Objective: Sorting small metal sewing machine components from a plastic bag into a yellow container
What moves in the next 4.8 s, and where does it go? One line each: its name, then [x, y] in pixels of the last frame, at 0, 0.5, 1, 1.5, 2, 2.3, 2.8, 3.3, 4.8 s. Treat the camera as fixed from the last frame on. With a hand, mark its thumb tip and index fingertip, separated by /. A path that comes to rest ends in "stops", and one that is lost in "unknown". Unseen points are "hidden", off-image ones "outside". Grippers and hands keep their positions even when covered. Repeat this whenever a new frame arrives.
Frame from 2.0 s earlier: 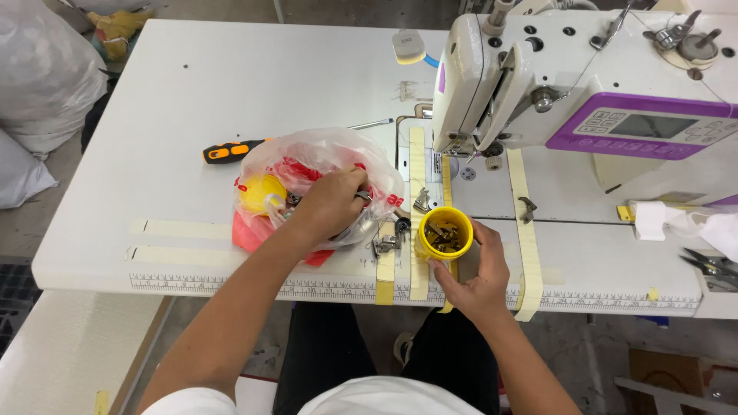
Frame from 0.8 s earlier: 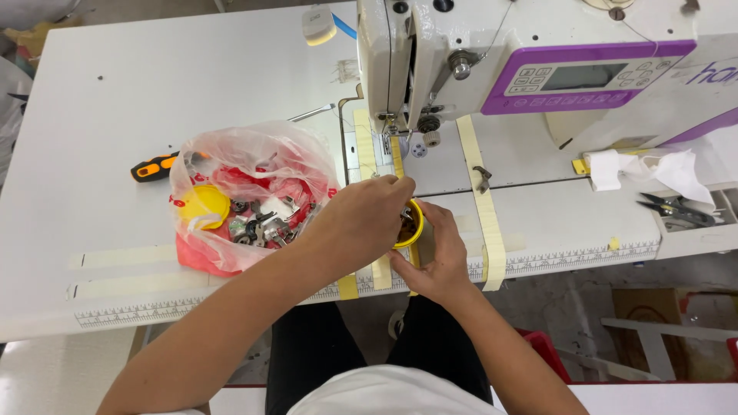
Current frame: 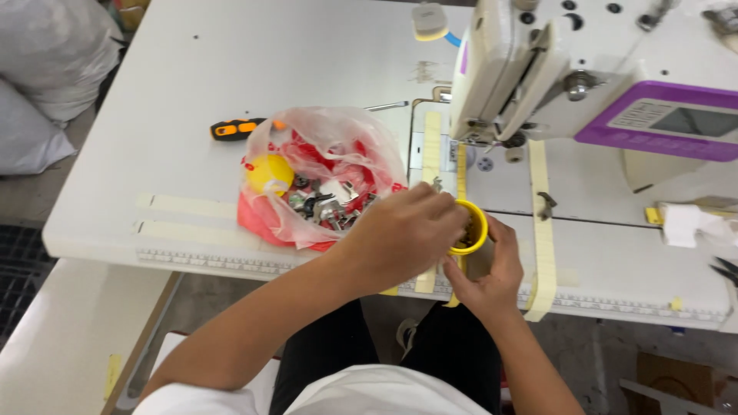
small metal presser foot: hidden hidden hidden [328, 203] [365, 178] [427, 215] [447, 214] hidden hidden
left hand: [451, 226]/[452, 226] [329, 259]/[343, 248] [310, 194]/[317, 189] [328, 209]/[328, 200] [360, 195]/[359, 183] [422, 221]/[431, 206] [436, 199]/[451, 189] [331, 187]/[336, 179] [445, 219]/[458, 209]

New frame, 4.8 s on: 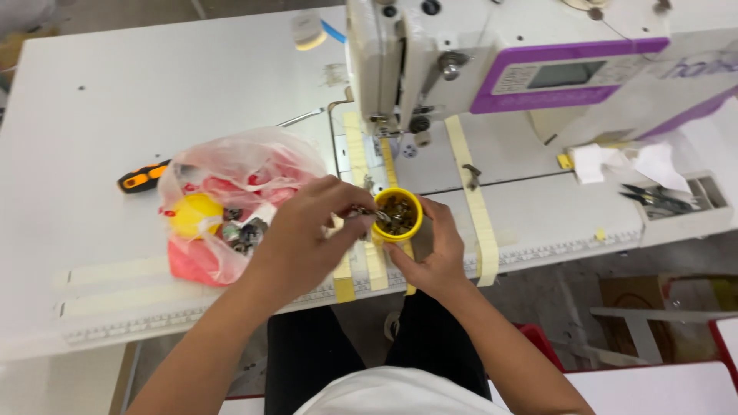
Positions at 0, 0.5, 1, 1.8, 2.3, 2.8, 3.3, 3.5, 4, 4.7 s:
yellow plastic container: [395, 214] [404, 210] [391, 218] [385, 225] [386, 227] [389, 224] [389, 223] [396, 228] [387, 234] [386, 230]
small metal presser foot: hidden hidden hidden hidden [289, 225] [347, 234] hidden hidden hidden hidden
left hand: [368, 219]/[378, 205] [378, 217]/[385, 217] [270, 257]/[276, 244] [318, 235]/[307, 228] [281, 236]/[276, 220] [331, 232]/[338, 224] [339, 221]/[336, 216] [266, 223]/[265, 215] [278, 265]/[278, 249] [257, 235]/[256, 223]
right hand: [382, 242]/[415, 197] [393, 238]/[417, 193] [386, 243]/[414, 206] [381, 246]/[409, 209] [379, 249]/[409, 210] [382, 248]/[413, 207] [382, 251]/[413, 210] [390, 249]/[423, 210] [382, 254]/[416, 213] [382, 251]/[414, 208]

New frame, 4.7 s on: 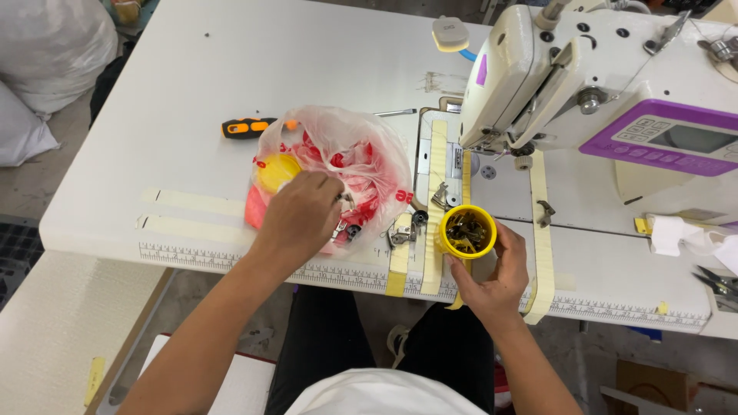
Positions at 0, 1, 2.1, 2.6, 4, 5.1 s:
small metal presser foot: [346, 201] [474, 231] hidden hidden hidden hidden
small metal presser foot: hidden hidden [349, 200] [489, 220] hidden hidden
left hand: [337, 204]/[339, 192] [366, 197]/[381, 184] [335, 228]/[322, 211] [370, 210]/[365, 196] [322, 259]/[319, 254] [348, 229]/[348, 226]
right hand: [451, 253]/[498, 221] [455, 249]/[498, 223] [349, 203]/[354, 192] [489, 231]/[500, 224] [354, 231]/[353, 219] [403, 253]/[398, 246]

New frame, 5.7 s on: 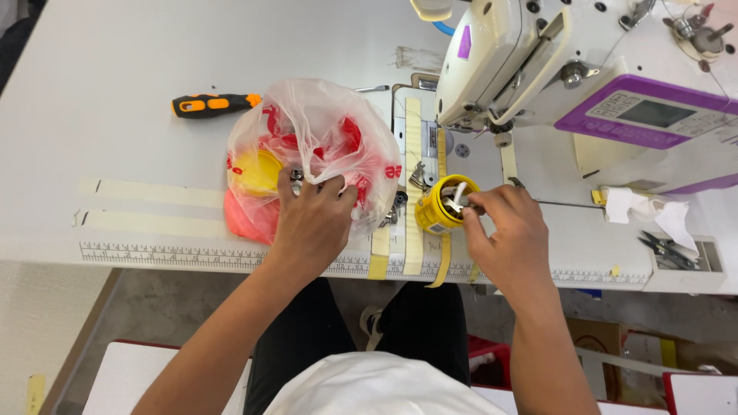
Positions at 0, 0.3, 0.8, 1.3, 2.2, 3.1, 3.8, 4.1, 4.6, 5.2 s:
translucent white and red plastic bag: [311, 161] [311, 159] [309, 167] [296, 165] [298, 170] [304, 166] [313, 171] [309, 168] [308, 170] [303, 173]
round yellow lid: [257, 172] [249, 172] [248, 165] [220, 163] [197, 159] [196, 169] [254, 166] stops
left hand: [341, 209]/[349, 195] [324, 185]/[330, 174] [287, 192]/[291, 174] [287, 212]/[277, 177] [272, 193]/[279, 179] [298, 188]/[293, 184] [312, 146]/[301, 166] [321, 144]/[310, 156] [344, 218]/[323, 206] [336, 206]/[330, 196]
right hand: [469, 206]/[470, 201] [453, 204]/[464, 193] [356, 243]/[325, 231] [299, 212]/[293, 181] [342, 178]/[336, 161] [370, 170]/[361, 140] [352, 190]/[341, 190] [353, 193]/[340, 195] [372, 192]/[353, 189] [359, 218]/[351, 203]

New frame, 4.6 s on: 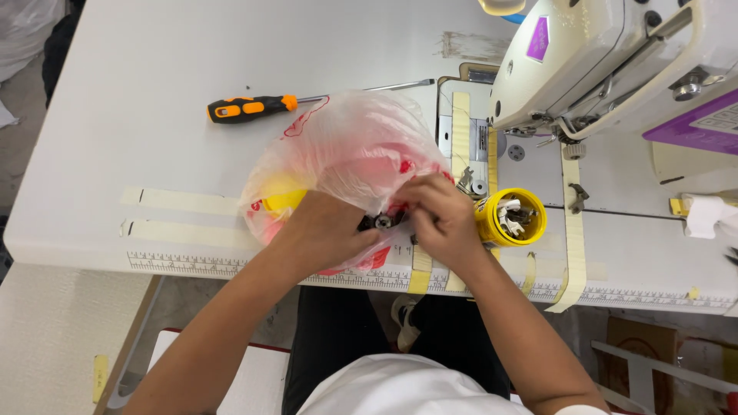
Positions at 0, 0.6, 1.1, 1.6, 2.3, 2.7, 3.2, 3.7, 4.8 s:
left hand: [382, 231]/[359, 216] [374, 217]/[367, 205] [353, 218]/[357, 212] [360, 193]/[360, 187] [358, 181]/[363, 170] [356, 178]/[359, 171] [349, 176]/[352, 173] [364, 192]/[367, 186] [487, 212]/[497, 205]
right hand: [413, 204]/[393, 201] [399, 232]/[391, 216] [382, 182]/[384, 176] [389, 176]/[389, 169] [392, 181]/[394, 173] [394, 181]/[396, 174] [390, 182]/[396, 178] [440, 221]/[452, 218] [563, 213]/[564, 191]

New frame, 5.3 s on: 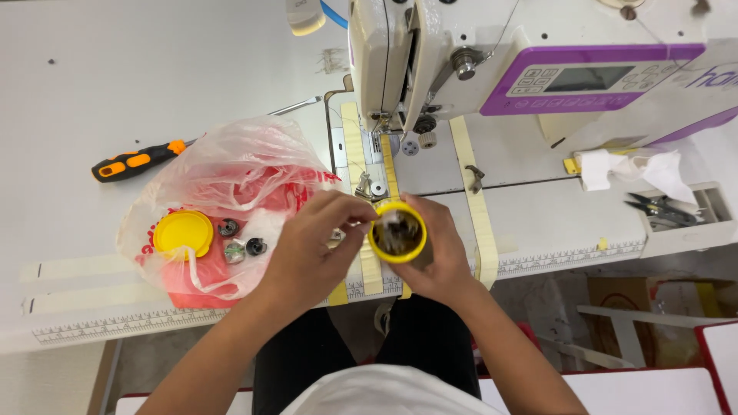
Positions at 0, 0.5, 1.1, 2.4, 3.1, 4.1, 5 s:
yellow plastic container: [398, 233] [409, 230] [408, 209] [328, 261] stops
translucent white and red plastic bag: [228, 210] [228, 210] [228, 210] [250, 196] [272, 186] [266, 202] [252, 222]
left hand: [360, 223]/[376, 216] [408, 223]/[417, 223] [282, 219]/[304, 214] [193, 230]/[200, 219] [226, 244]/[229, 239] [251, 241]/[242, 215] [236, 261]/[223, 232]
right hand: [385, 252]/[411, 200] [383, 253]/[410, 201] [390, 238]/[430, 188] [226, 177]/[220, 153] [253, 121]/[267, 103] [239, 152]/[264, 156] [275, 231]/[258, 220]

